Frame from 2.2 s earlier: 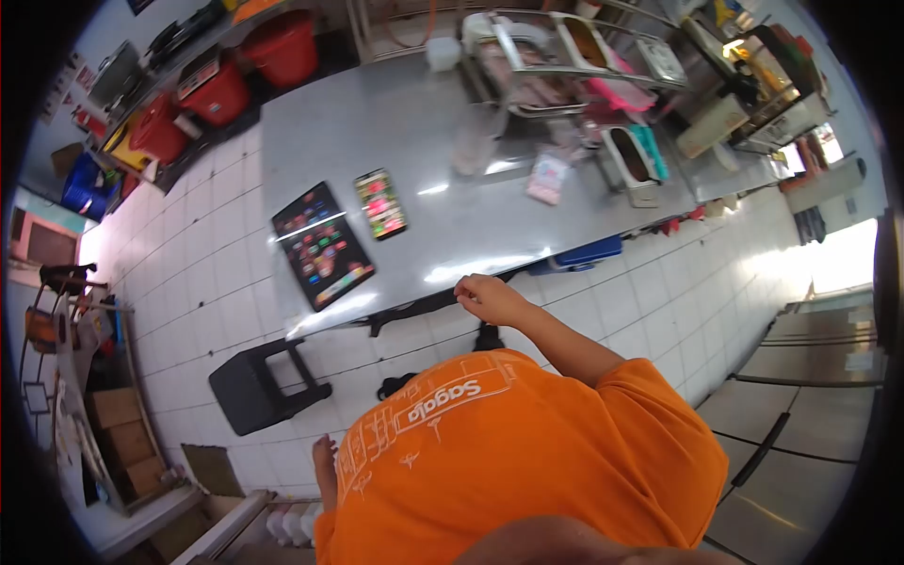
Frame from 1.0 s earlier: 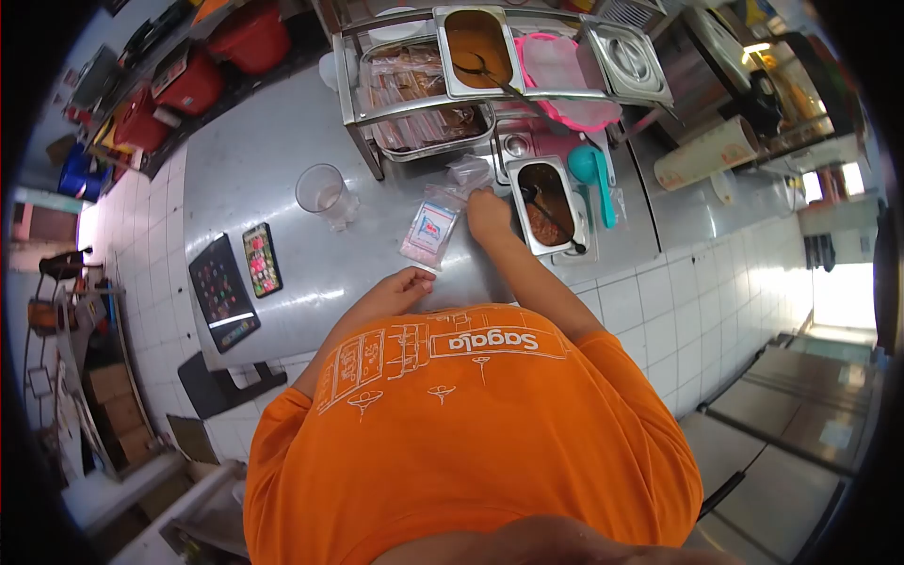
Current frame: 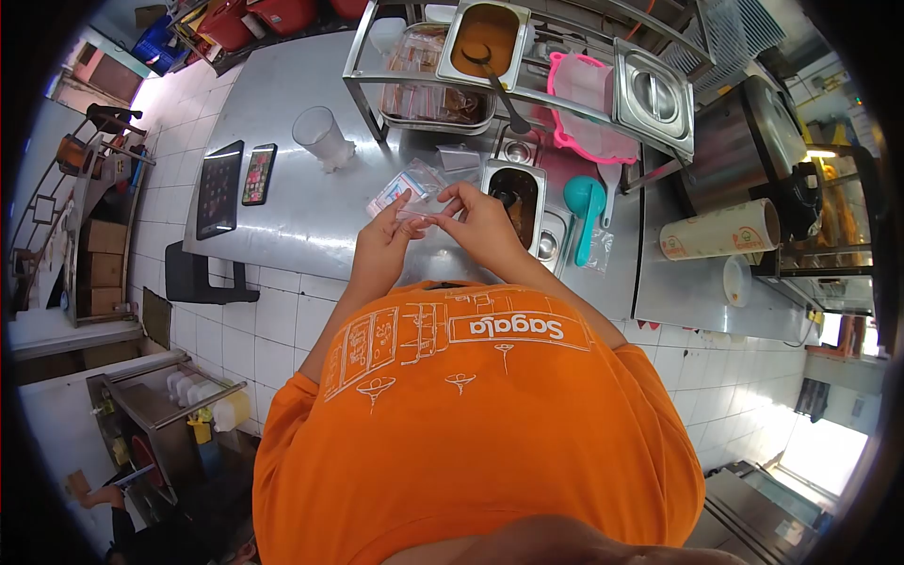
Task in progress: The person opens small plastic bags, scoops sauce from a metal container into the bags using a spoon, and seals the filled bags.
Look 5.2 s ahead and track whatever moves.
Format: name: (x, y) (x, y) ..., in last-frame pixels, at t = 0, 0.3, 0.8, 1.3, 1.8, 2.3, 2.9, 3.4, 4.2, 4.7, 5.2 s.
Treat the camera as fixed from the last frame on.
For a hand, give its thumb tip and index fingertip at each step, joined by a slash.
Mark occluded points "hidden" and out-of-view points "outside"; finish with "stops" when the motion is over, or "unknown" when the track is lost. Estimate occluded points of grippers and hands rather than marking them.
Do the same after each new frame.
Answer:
black long-handled spoon: (508, 206) (508, 206) (508, 206) (508, 206) (508, 206) (508, 206) (512, 227) (528, 210) (512, 251) (521, 249) (534, 243)
small clear plastic bag: (427, 202) (421, 203) (433, 224) (439, 255) (452, 237) (456, 243) (438, 239) (456, 247) (468, 263) (460, 263) (450, 261)
metal container of chunky sauce: (514, 203) (514, 203) (514, 203) (514, 203) (514, 203) (514, 203) (514, 203) (514, 203) (514, 203) (511, 225) (499, 222)
left hand: (418, 221)/(408, 196) (407, 219)/(381, 198) (427, 235)/(424, 230) (435, 256)/(435, 265) (439, 244)/(430, 252) (462, 255)/(454, 233) (447, 260)/(448, 214) (466, 261)/(468, 227) (474, 251)/(476, 256) (468, 257)/(474, 261) (456, 257)/(462, 258)
right hand: (436, 220)/(439, 210) (430, 225)/(430, 217) (430, 239)/(439, 241) (441, 261)/(446, 267) (471, 236)/(475, 236) (462, 251)/(460, 236) (524, 254)/(547, 259) (541, 230)/(539, 218) (524, 262)/(519, 255) (554, 242)/(539, 246) (584, 241)/(566, 242)

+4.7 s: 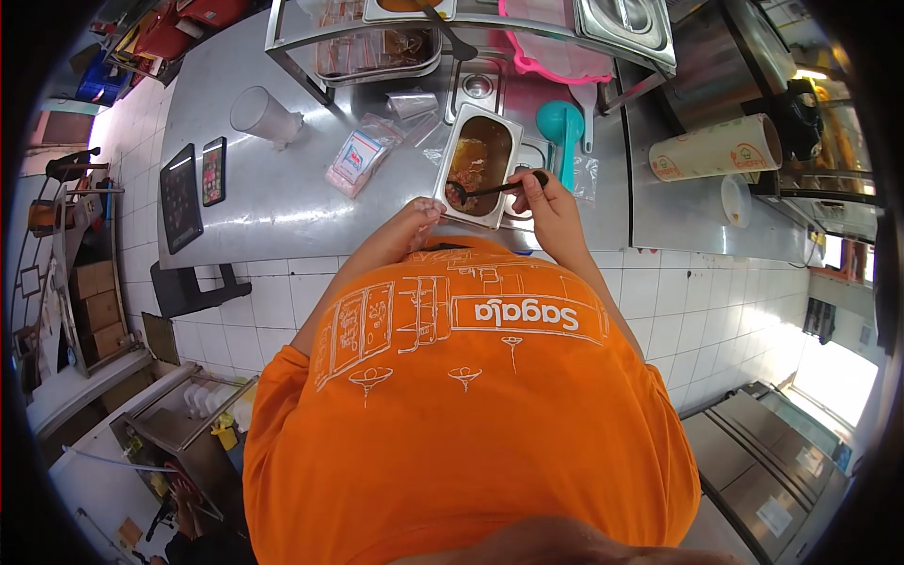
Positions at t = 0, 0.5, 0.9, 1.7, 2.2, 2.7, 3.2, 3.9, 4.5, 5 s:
black long-handled spoon: (494, 189) (509, 179) (502, 181) (537, 137) (526, 132) (494, 118) (463, 137) (486, 146) (495, 149) (578, 125)
small clear plastic bag: (428, 216) (416, 217) (412, 219) (429, 179) (438, 177) (449, 155) (443, 134) (448, 121) stops
left hand: (434, 209)/(443, 211) (421, 211)/(430, 210) (416, 212)/(428, 211) (445, 194)/(427, 151) (456, 191)/(438, 143) (464, 172)/(448, 127) (459, 139)/(432, 99) (469, 132)/(435, 91) stops
right hand: (528, 177)/(513, 183) (564, 171)/(544, 174) (553, 169)/(535, 172) (632, 115)/(602, 119) (603, 87)/(576, 101) (518, 96)/(511, 100) (497, 179)/(483, 157) (525, 213)/(499, 188) (520, 222)/(506, 201) (701, 197)/(665, 161)

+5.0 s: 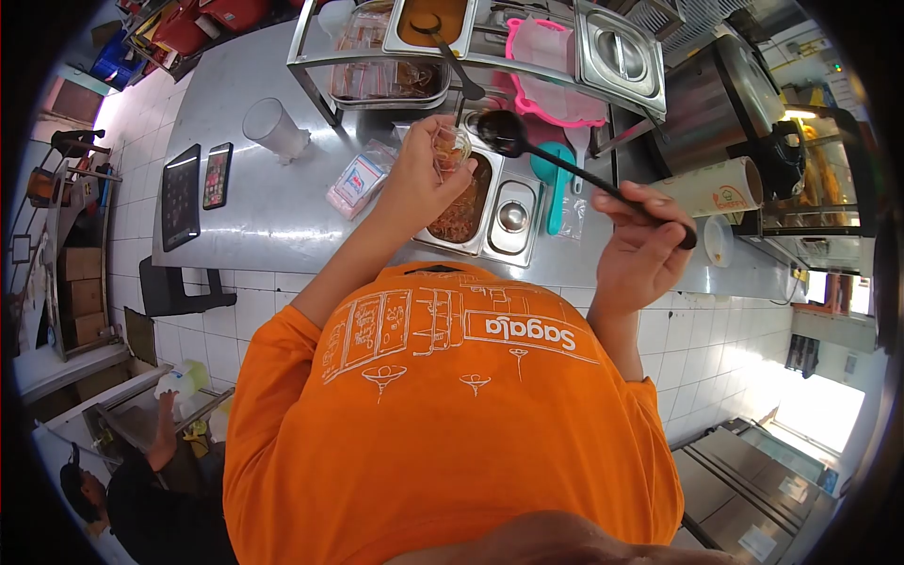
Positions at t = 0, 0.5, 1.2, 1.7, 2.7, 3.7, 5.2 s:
black long-handled spoon: (572, 168) (464, 162) stops
small clear plastic bag: (449, 153) (419, 154) (465, 181) (474, 183) (508, 179) (616, 218) (611, 214)
left hand: (472, 166)/(447, 123) (415, 155)/(454, 95) (481, 182)/(482, 161) (483, 176)/(485, 172) (490, 193)/(499, 180) (411, 193)/(410, 175) (477, 232)/(471, 235)
right hand: (675, 232)/(645, 201) (514, 187)/(539, 154) (497, 181)/(503, 170) (505, 187)/(513, 178) (545, 173)/(542, 170) (585, 219)/(586, 219) (477, 241)/(476, 241)

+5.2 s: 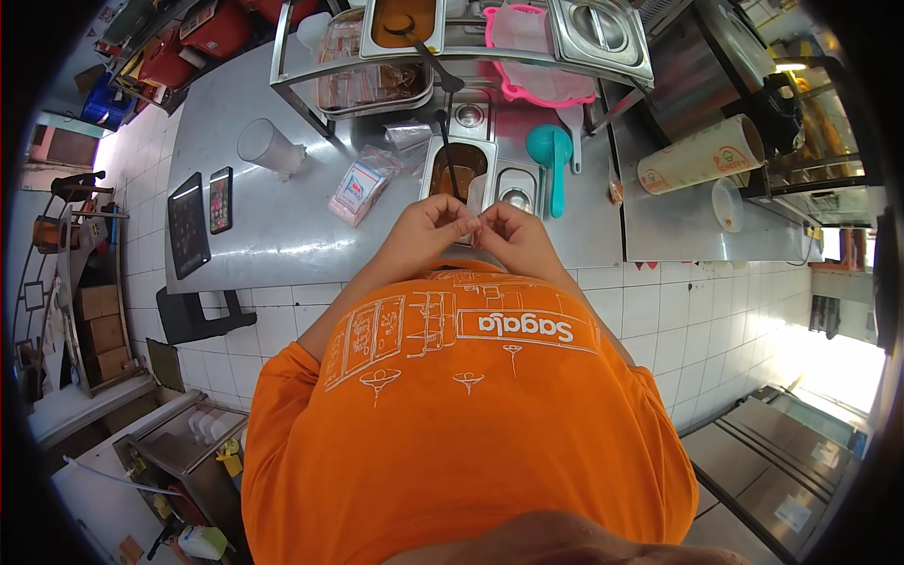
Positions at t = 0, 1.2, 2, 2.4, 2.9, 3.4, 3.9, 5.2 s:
black long-handled spoon: (449, 160) (449, 160) (449, 160) (447, 161) (448, 201) (461, 210) (496, 193) (525, 166)
small clear plastic bag: (473, 226) (461, 206) (438, 211) (382, 205) (411, 234) (418, 243) (413, 244) (411, 200)
left hand: (474, 222)/(470, 226) (463, 225)/(445, 228) (444, 229)/(437, 184) (397, 211)/(384, 179) (420, 234)/(420, 231) (420, 234)/(433, 234) (413, 236)/(424, 235) (429, 210)/(406, 172)
right hand: (477, 231)/(477, 231) (477, 223)/(468, 211) (465, 189)/(467, 169) (438, 134)/(451, 123) (456, 218)/(456, 210) (484, 194)/(474, 203) (549, 173)/(534, 180) (605, 154)/(587, 157)

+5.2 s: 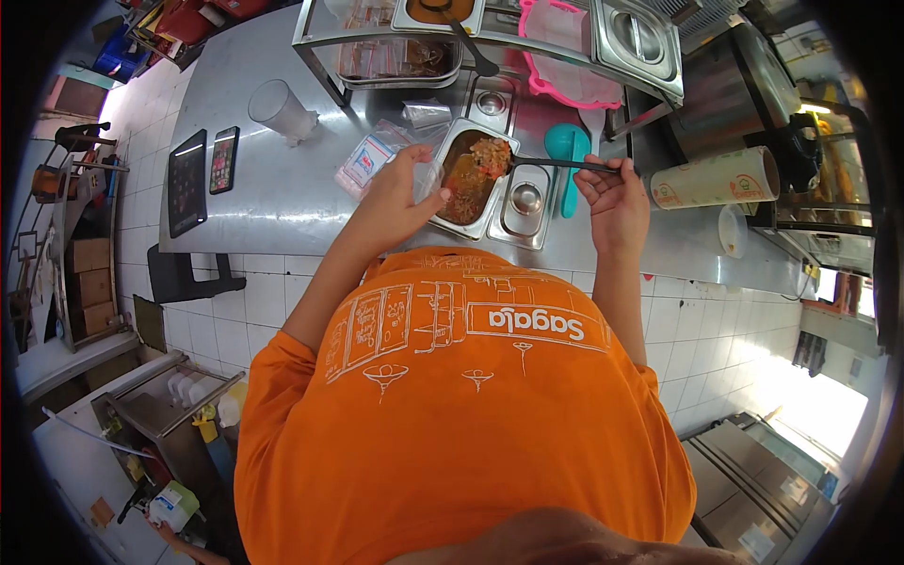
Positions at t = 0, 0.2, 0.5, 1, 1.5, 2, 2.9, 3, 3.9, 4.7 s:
black long-handled spoon: (551, 162) (555, 155) (550, 150) (542, 156) (519, 146) (520, 145) (492, 175) (500, 171) (498, 176) (537, 157)
small clear plastic bag: (427, 181) (454, 173) (464, 174) (465, 173) (465, 169) (465, 168) (457, 160) (462, 160) (473, 171) (472, 167)
left hand: (444, 193)/(424, 152) (466, 191)/(448, 145) (479, 192)/(457, 143) (477, 191)/(460, 140) (472, 190)/(467, 146) (471, 186)/(470, 150) (473, 176)/(459, 141) (474, 174)/(461, 141) (490, 184)/(479, 156) (490, 185)/(482, 161)
right hand: (630, 163)/(611, 164) (641, 156)/(623, 157) (634, 151)/(617, 152) (631, 139)/(608, 144) (569, 113)/(547, 119) (552, 122)/(539, 125) (518, 202)/(520, 204) (530, 191)/(531, 194) (530, 179)/(532, 164) (630, 158)/(609, 147)

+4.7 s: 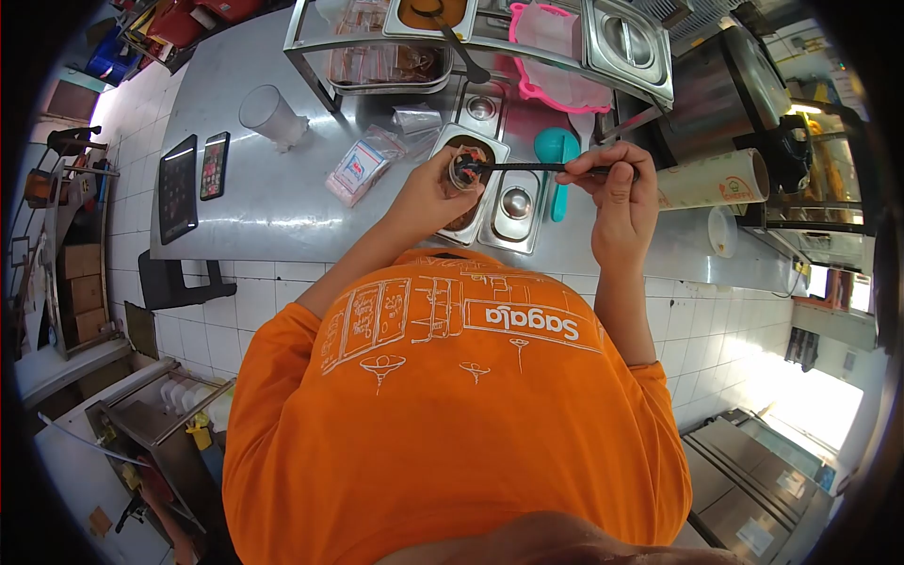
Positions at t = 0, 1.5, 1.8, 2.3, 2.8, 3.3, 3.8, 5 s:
black long-handled spoon: (530, 167) (478, 133) stops
small clear plastic bag: (463, 174) (446, 201) (454, 202) (464, 192) (479, 190) (486, 195) (533, 194) (607, 215)
left hand: (481, 191)/(473, 167) (433, 198)/(483, 205) (445, 187)/(495, 198) (481, 184)/(481, 172) (465, 172)/(469, 167) (475, 182)/(479, 175) (453, 179)/(453, 172) (435, 147)/(438, 148)
right hand: (621, 166)/(600, 155) (486, 176)/(483, 159) (484, 189)/(481, 182) (493, 185)/(496, 181) (504, 186)/(510, 181) (506, 190)/(513, 188) (570, 188)/(571, 185) (507, 180)/(509, 161)

